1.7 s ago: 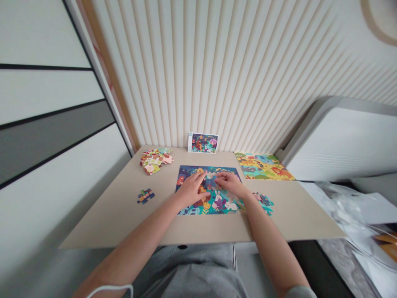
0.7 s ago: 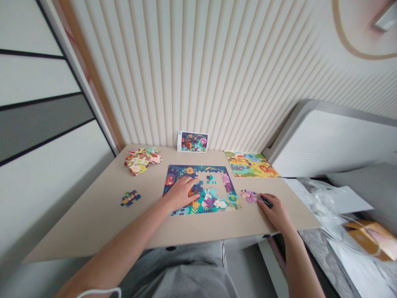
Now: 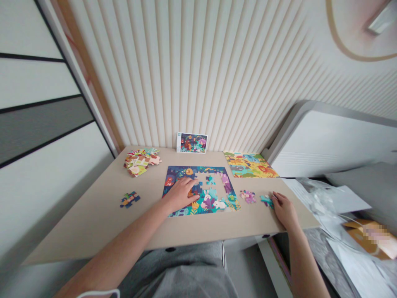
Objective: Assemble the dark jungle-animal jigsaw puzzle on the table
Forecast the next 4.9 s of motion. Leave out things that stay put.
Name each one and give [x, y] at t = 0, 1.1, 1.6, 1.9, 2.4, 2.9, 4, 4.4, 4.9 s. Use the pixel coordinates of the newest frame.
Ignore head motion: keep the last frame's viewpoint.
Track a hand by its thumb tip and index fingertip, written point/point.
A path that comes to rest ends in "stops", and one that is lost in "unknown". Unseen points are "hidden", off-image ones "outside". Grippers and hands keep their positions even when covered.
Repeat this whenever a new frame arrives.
dark blue and orange puzzle piece: [130, 199] [130, 199] [130, 199] [130, 199] [132, 199] [134, 196] [190, 178] [196, 180] [194, 177]
turquoise and navy puzzle piece: [210, 180] [210, 180] [210, 180] [210, 180] [210, 180] [210, 180] [210, 195] hidden hidden
pink flower puzzle piece: [248, 196] [255, 191] hidden hidden hidden hidden [254, 192] stops
left hand: [199, 196]/[199, 183] [199, 198]/[200, 184] [203, 213]/[204, 197] [196, 217]/[197, 200] [139, 202]/[132, 199] [138, 199]/[139, 193] [188, 176]/[191, 175] [194, 184]/[201, 175] [186, 179]/[192, 167]
right hand: [272, 196]/[271, 193] [255, 195]/[258, 191] [245, 201]/[247, 194] [246, 202]/[248, 194] [246, 202]/[248, 194] [243, 196]/[241, 190] [216, 200]/[210, 191] [206, 185]/[202, 179] [201, 175]/[198, 171]

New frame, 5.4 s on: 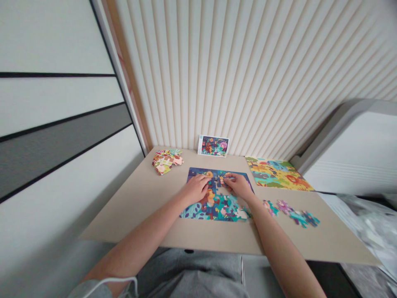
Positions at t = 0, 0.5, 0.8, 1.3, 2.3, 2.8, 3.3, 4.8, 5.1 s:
turquoise and navy puzzle piece: hidden hidden hidden hidden hidden hidden [219, 197] [224, 189] [224, 190]
left hand: [208, 185]/[213, 181] [212, 191]/[219, 186] [213, 192]/[220, 187] [214, 192]/[219, 186] [212, 189]/[219, 185] [213, 188]/[220, 184] [212, 188]/[217, 185] [212, 187]/[216, 183] [214, 192]/[219, 190]
right hand: [224, 179]/[224, 179] [222, 179]/[223, 179] [222, 178]/[224, 178] [222, 178]/[223, 180] [222, 182]/[221, 179] [224, 184]/[222, 180] [219, 202]/[218, 200] [224, 187]/[228, 190] [224, 189]/[229, 192]

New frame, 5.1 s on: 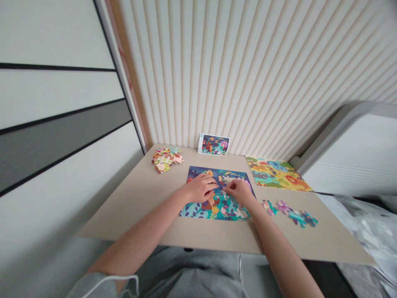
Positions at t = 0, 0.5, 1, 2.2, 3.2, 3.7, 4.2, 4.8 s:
turquoise and navy puzzle piece: [224, 190] [223, 188] [224, 186] [237, 185] [230, 187] stops
left hand: [214, 191]/[219, 189] [214, 194]/[220, 194] [214, 195]/[219, 195] [215, 196]/[221, 193] [214, 196]/[221, 193] [215, 196]/[221, 193] [213, 193]/[219, 189] [199, 179]/[203, 175]
right hand: [224, 188]/[229, 191] [224, 189]/[229, 191] [226, 189]/[227, 192] [240, 183]/[242, 184] [233, 187]/[233, 187] [232, 190]/[231, 191] [258, 201]/[255, 201] [268, 208]/[275, 207]

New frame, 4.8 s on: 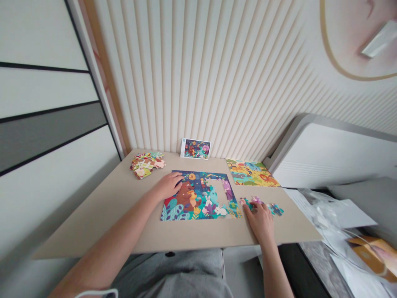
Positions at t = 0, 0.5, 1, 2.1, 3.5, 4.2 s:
teal and pink puzzle piece: [247, 203] [241, 191] [228, 179] [221, 186] [225, 184] [219, 190]
right hand: [244, 204]/[251, 203] [244, 189]/[246, 184] [230, 177]/[232, 176] [223, 183]/[219, 183] [227, 182]/[226, 176] [224, 186]/[227, 188]

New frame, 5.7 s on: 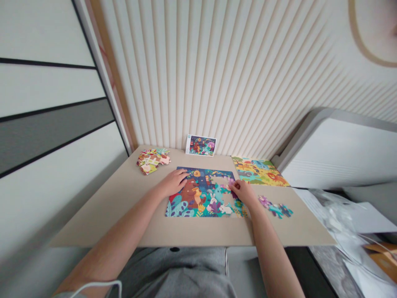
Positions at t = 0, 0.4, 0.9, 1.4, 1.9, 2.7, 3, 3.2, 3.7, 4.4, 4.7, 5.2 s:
pink flower puzzle piece: [265, 202] [264, 199] [262, 195] [227, 183] [224, 180] [226, 183] stops
teal leafy puzzle piece: [276, 210] [276, 210] [276, 210] [276, 210] [276, 210] [276, 210] [275, 210] [274, 210] [252, 189] [227, 177] [229, 177] [230, 182]
right hand: [231, 185]/[234, 189] [251, 188]/[252, 189] [258, 193]/[260, 191] [224, 177]/[225, 175] [222, 179]/[221, 178] [231, 187]/[228, 184] [270, 204]/[274, 206] [269, 209]/[273, 207] [251, 185]/[253, 189] [224, 178]/[224, 171] [228, 176]/[227, 171] [230, 172]/[229, 171]

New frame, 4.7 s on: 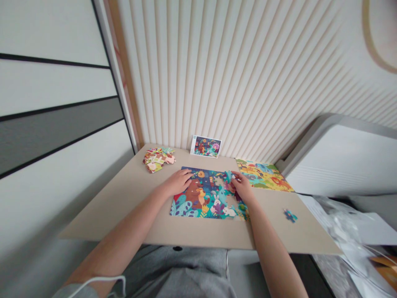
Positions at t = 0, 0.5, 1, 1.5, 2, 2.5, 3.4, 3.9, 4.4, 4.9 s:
teal leafy puzzle piece: [233, 179] [235, 184] [231, 184] [228, 182] [228, 189] [233, 195] [232, 199] [232, 200] [232, 200] hidden
right hand: [232, 178]/[231, 173] [234, 175]/[233, 173] [232, 179]/[228, 175] [231, 178]/[228, 175] [229, 183]/[227, 182] [228, 194]/[228, 192] [235, 207]/[227, 202] [236, 211]/[225, 202] [236, 209]/[227, 200] [231, 210]/[227, 198]

